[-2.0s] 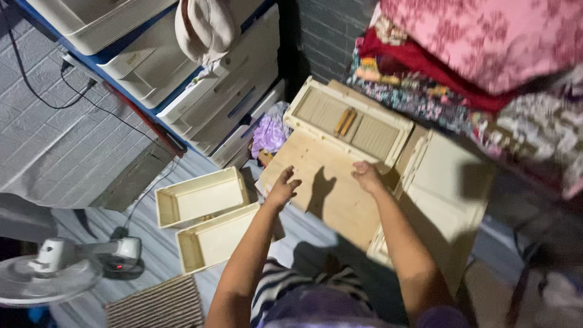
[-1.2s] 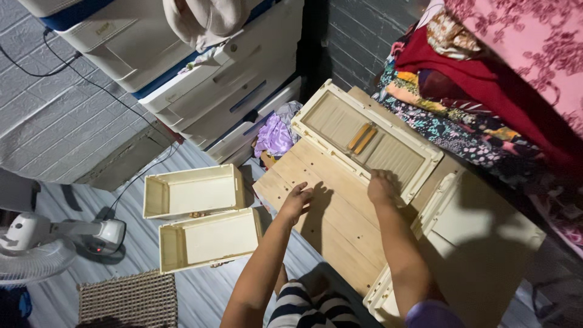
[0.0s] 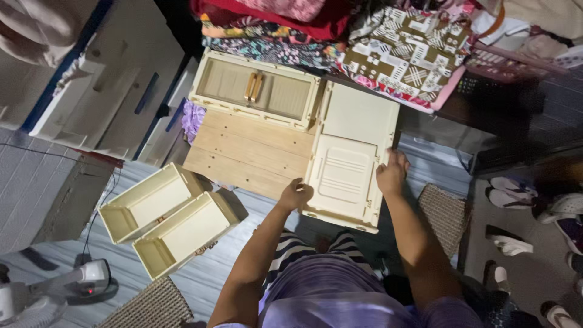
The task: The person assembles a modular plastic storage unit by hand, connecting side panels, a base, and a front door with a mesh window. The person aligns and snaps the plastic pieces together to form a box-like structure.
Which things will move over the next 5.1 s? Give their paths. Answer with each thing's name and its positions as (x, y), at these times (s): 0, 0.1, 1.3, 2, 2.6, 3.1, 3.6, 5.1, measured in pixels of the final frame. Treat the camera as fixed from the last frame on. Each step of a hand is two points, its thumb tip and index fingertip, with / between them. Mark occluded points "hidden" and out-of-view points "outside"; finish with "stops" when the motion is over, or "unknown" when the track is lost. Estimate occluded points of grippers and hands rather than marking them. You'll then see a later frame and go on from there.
cream plastic base tray panel: (352, 155) (354, 155) (276, 181) (208, 196) (214, 183) (223, 179) stops
small square cream side panel: (344, 177) (347, 176) (286, 206) (231, 207) (235, 191) (244, 184) (244, 182) (222, 185)
left hand: (310, 190)/(301, 178) (308, 191)/(301, 182) (243, 210)/(251, 208) (204, 220)/(206, 222) (215, 201)/(216, 202) (235, 205)/(226, 203) (228, 194)/(226, 194) (202, 199)/(202, 189)
right hand: (382, 164)/(388, 150) (384, 167)/(397, 155) (312, 189)/(313, 173) (270, 182)/(270, 171) (262, 183)/(262, 169) (269, 178)/(268, 163) (268, 176)/(268, 162) (262, 186)/(260, 180)

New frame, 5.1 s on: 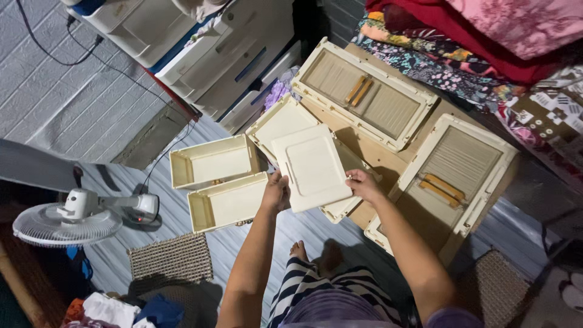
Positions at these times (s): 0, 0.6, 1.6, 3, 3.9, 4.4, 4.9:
small square cream side panel: (312, 168) (347, 177) (344, 178) (347, 173) (343, 177) stops
left hand: (289, 174)/(291, 164) (320, 178)/(319, 164) (321, 183)/(315, 169) (325, 179)/(317, 158) (339, 143)/(333, 132) (338, 142)/(332, 133) (330, 151)/(326, 143)
right hand: (346, 182)/(345, 176) (346, 208)/(357, 195) (370, 195)/(368, 192) (368, 170)/(375, 160) (388, 124)/(383, 127) (388, 124)/(388, 130) (392, 119)/(386, 119)

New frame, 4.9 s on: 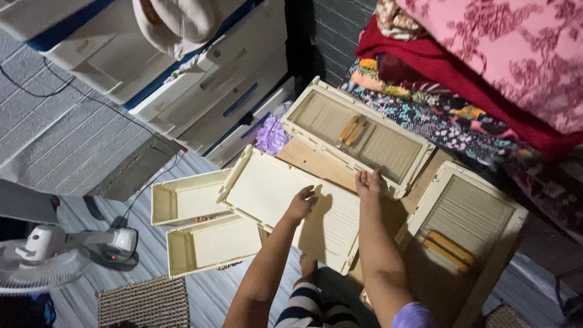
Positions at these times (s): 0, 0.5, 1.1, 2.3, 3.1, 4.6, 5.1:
clear door panel with orange handles: (353, 133) (326, 148) (278, 186) (238, 227) (236, 204) (245, 202) (217, 202)
left hand: (315, 196)/(313, 186) (309, 200)/(305, 189) (262, 208)/(259, 199) (213, 237)/(207, 224) (217, 225)/(216, 221) (239, 233)/(234, 228) (218, 233)/(211, 231)
right hand: (381, 166)/(374, 166) (363, 182)/(354, 181) (346, 218)/(337, 215) (277, 226)/(277, 221) (267, 205)/(267, 206) (319, 219)/(317, 215) (296, 220)/(295, 206)

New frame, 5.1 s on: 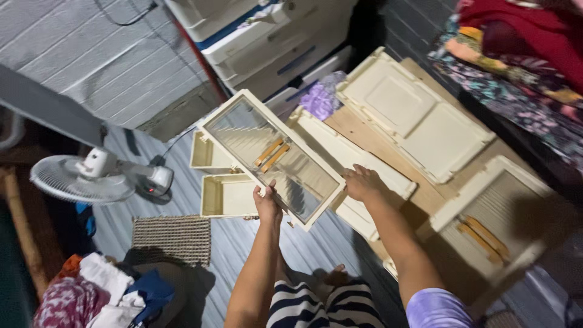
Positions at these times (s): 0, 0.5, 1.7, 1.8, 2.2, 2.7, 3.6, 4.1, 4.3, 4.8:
small square cream side panel: (373, 196) (371, 196) (414, 206) (415, 208) (408, 210) (410, 212) (427, 197) (425, 185) (420, 185) (407, 193)
clear door panel with orange handles: (272, 156) (265, 149) (328, 169) (330, 170) (333, 166) (337, 165) (342, 159) stops
left hand: (268, 185)/(260, 183) (260, 180)/(253, 177) (319, 190)/(312, 187) (321, 192)/(315, 188) (323, 189)/(318, 184) (323, 197)/(320, 188) (337, 208)/(326, 190) (339, 193)/(338, 181) (332, 182)/(328, 174) (328, 177)/(324, 169)
right hand: (346, 186)/(345, 174) (341, 185)/(347, 184) (354, 220)/(352, 206) (350, 222)/(347, 206) (350, 216)/(343, 200) (356, 216)/(350, 203) (382, 203)/(384, 196) (403, 202)/(405, 182) (403, 198)/(414, 177) (397, 193)/(410, 172)

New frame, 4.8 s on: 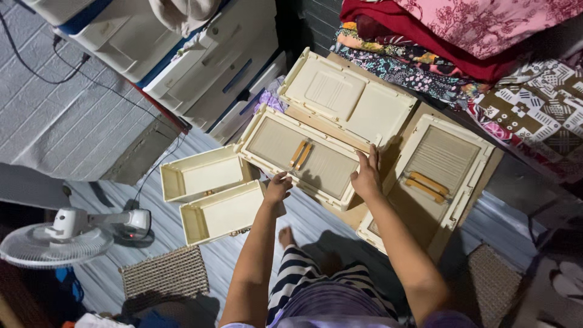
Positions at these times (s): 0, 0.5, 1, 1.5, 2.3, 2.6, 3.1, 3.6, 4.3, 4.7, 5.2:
small square cream side panel: (366, 171) (341, 172) (334, 175) stops
small square cream side panel: (333, 91) (333, 91) (333, 91) (329, 101) (315, 108) (281, 126) (280, 144) (273, 147) (274, 148) (271, 146) (271, 141)
left hand: (292, 176)/(287, 171) (294, 155)/(292, 147) (302, 133)/(303, 123) (306, 109)/(297, 98) (292, 125)/(290, 117) (251, 139)/(250, 126) (233, 155)/(239, 156) (238, 155)/(232, 148) (242, 162)/(243, 151) (251, 174)/(252, 157) (284, 180)/(279, 156)
right hand: (354, 173)/(358, 151) (341, 149)/(348, 132) (341, 125)/(345, 116) (339, 120)/(349, 111) (342, 118)/(352, 110) (315, 110)/(327, 94) (293, 137)/(297, 134) (288, 145)/(296, 146) (285, 149)/(297, 153) (287, 145)/(296, 143) (337, 147)/(342, 143)

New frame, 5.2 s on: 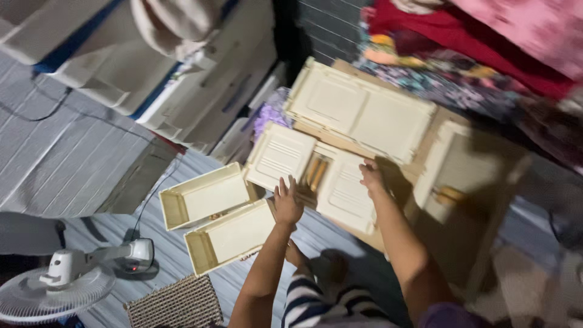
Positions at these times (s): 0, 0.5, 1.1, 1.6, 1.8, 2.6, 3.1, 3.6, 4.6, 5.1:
clear door panel with orange handles: (460, 202) (460, 202) (460, 202) (465, 208) (466, 207) (498, 212) (512, 210) (466, 198) stops
long ribbed cream back panel: hidden hidden hidden (449, 207) (454, 206) (446, 198) (409, 182) (363, 171) (357, 194) (346, 194)
left hand: (301, 203)/(295, 178) (363, 226)/(363, 200) (399, 240)/(392, 221) (406, 239)/(403, 233) (409, 242)/(407, 240) (407, 232)/(405, 231) (367, 219)/(367, 217) (344, 218)/(343, 217) (331, 233)/(330, 231) (315, 232)/(314, 233)
right hand: (357, 163)/(362, 158) (427, 206)/(433, 199) (484, 252)/(485, 244) (473, 251)/(472, 248) (479, 247)/(479, 248) (515, 252)/(511, 252) (528, 252)/(524, 252) (480, 230)/(478, 232) (471, 234)/(483, 230) (386, 206)/(386, 203)

